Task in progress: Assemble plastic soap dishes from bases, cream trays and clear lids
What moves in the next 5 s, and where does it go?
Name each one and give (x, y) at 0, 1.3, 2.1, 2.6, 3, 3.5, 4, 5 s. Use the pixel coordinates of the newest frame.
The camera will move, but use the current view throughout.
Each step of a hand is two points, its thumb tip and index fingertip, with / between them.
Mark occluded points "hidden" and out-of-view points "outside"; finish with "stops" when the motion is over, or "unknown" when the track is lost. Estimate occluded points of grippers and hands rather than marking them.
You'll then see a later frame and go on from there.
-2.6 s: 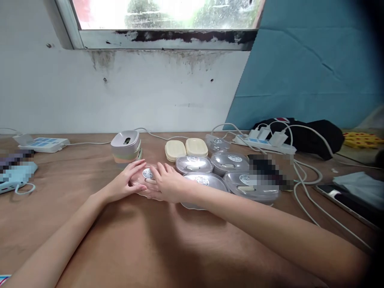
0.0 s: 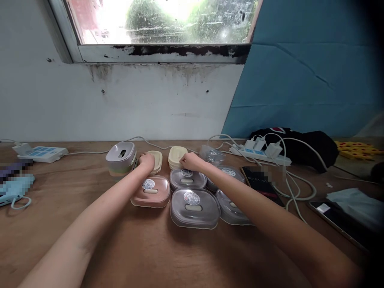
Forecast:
gray soap dish with clear lid: (194, 208) (194, 208) (194, 208) (194, 208) (194, 208) (201, 212) (200, 212) (225, 188)
gray soap dish with clear lid: (235, 208) (235, 208) (235, 208) (235, 208) (235, 208) (235, 208) (235, 208) (300, 204)
gray soap dish with clear lid: (188, 178) (188, 178) (196, 179) (214, 186) (231, 159) (227, 151) stops
gray soap dish with clear lid: (226, 176) (226, 176) (228, 171) (223, 161) (221, 163) (219, 166) stops
stack of cream trays: (177, 162) (169, 165) stops
cream tray: (178, 154) (166, 154) stops
stack of clear lids: (211, 157) (191, 160) stops
clear lid with sticker: (211, 152) (191, 154) stops
right hand: (179, 164)/(179, 162) (192, 148)/(192, 147) (228, 163)/(229, 161) (227, 156)/(229, 154) (235, 172)/(239, 144) (220, 160)/(238, 147) (233, 165)/(242, 143) (288, 222)/(301, 193)

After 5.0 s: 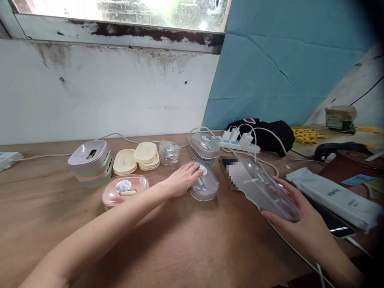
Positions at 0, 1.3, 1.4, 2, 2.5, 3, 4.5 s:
pink soap dish with clear lid: (125, 191) (125, 191) (125, 191) (125, 191) (126, 192) (175, 197) (183, 160)
gray soap dish with clear lid: (203, 181) (214, 194) stops
gray soap dish with clear lid: (266, 190) (221, 173) (223, 173) stops
stack of clear lids: (169, 155) (169, 155) (169, 155) (169, 155) (169, 155) (169, 158) (160, 164)
clear lid with sticker: (169, 148) (169, 148) (169, 148) (169, 148) (169, 148) (170, 150) (160, 155)
left hand: (187, 182)/(204, 173) (136, 212)/(151, 200) (136, 211)/(151, 200) (156, 247)/(167, 215) (128, 194)/(126, 182) (169, 164)/(169, 153) (151, 212)/(157, 197)
right hand: (256, 206)/(266, 178) (212, 190)/(238, 168) (214, 190)/(241, 168) (161, 220)/(158, 196) (163, 221)/(159, 194) (181, 216)/(176, 194) (179, 167)/(182, 154)

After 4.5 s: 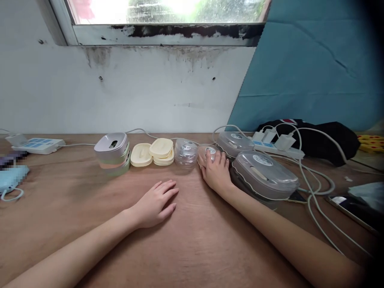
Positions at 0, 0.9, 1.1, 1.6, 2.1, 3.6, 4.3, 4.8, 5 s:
cream tray: (161, 147) (161, 147) (164, 146) (174, 153) (188, 192) (189, 194) (193, 202) hidden hidden
lavender soap dish base: (112, 144) (112, 144) (112, 144) (112, 144) (112, 144) (118, 129) (181, 183) (188, 193) (188, 192)
left hand: (175, 205)/(181, 191) (165, 170)/(167, 161) (167, 159)/(164, 153) (162, 172)/(162, 170) (169, 209)/(175, 187) (135, 137)/(107, 118) (178, 204)/(170, 167) (184, 216)/(182, 175) (183, 217)/(183, 177)
right hand: (204, 165)/(208, 151) (188, 203)/(178, 189) (188, 203)/(178, 189) (201, 181)/(195, 173) (193, 214)/(187, 173) (194, 214)/(186, 175) (196, 216)/(190, 169) (200, 212)/(189, 175) (200, 213)/(189, 174)

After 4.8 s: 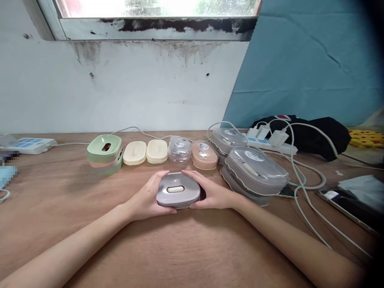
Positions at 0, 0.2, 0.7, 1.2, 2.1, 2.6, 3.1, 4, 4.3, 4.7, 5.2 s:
clear lid with sticker: (180, 144) (180, 144) (180, 144) (178, 158) (174, 186) (175, 189) (212, 136) (207, 140) stops
lavender soap dish base: (178, 190) (177, 189) (175, 191) (175, 190) (174, 194) (175, 196) (211, 143) (207, 147) stops
left hand: (175, 213)/(173, 172) (174, 214)/(174, 174) (177, 164)/(165, 144) unknown
right hand: (191, 209)/(181, 171) (191, 210)/(181, 171) (191, 209)/(181, 172) (191, 210)/(181, 171) (190, 209)/(183, 169) (191, 209)/(183, 169) (208, 158)/(221, 132) (183, 167)/(186, 147) (177, 205)/(171, 182) unknown

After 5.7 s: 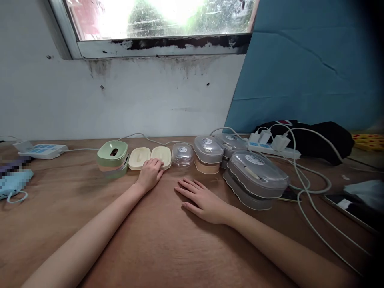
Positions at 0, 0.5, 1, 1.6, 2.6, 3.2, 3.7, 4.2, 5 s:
cream tray: (161, 156) (172, 157) (184, 196) (180, 198) (180, 198) (180, 197) (179, 198) (184, 210) (182, 213)
green soap dish base: (113, 152) (113, 152) (113, 152) (113, 152) (111, 148) (155, 150) (156, 149) (180, 185) (179, 194)
left hand: (163, 169)/(164, 166) (163, 176)/(166, 174) (164, 213)/(172, 197) (165, 214)/(172, 182) (116, 155)/(105, 157) (154, 164)/(151, 149) (160, 154)/(162, 150) (192, 202)/(192, 188) (173, 217)/(174, 173)
right hand: (182, 205)/(173, 189) (193, 189)/(185, 177) (191, 209)/(185, 179) (193, 220)/(183, 179) (195, 219)/(184, 179) (195, 219)/(184, 179) (195, 219)/(184, 180) (190, 209)/(191, 165) (194, 218)/(184, 177)

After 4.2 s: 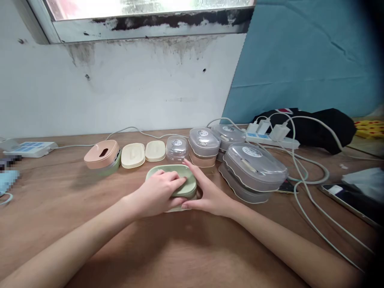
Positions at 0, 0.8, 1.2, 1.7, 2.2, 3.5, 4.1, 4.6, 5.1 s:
cream tray: (176, 207) (174, 210) (174, 215) (173, 214) (174, 211) (175, 220) hidden hidden hidden
green soap dish base: (172, 181) (170, 190) (171, 193) (171, 193) (172, 191) (173, 197) (172, 199) (171, 186) (170, 189)
left hand: (184, 199)/(185, 184) (165, 215)/(166, 169) (164, 225)/(168, 172) (165, 224)/(169, 174) (165, 220)/(166, 171) (160, 226)/(170, 179) (163, 229)/(170, 181) (164, 205)/(163, 169) (162, 210)/(163, 175)
right hand: (182, 207)/(184, 159) (188, 214)/(177, 173) (190, 218)/(177, 171) (190, 219)/(176, 173) (189, 214)/(177, 170) (193, 222)/(176, 177) (188, 221)/(176, 176) (183, 205)/(179, 169) (182, 193)/(178, 165)

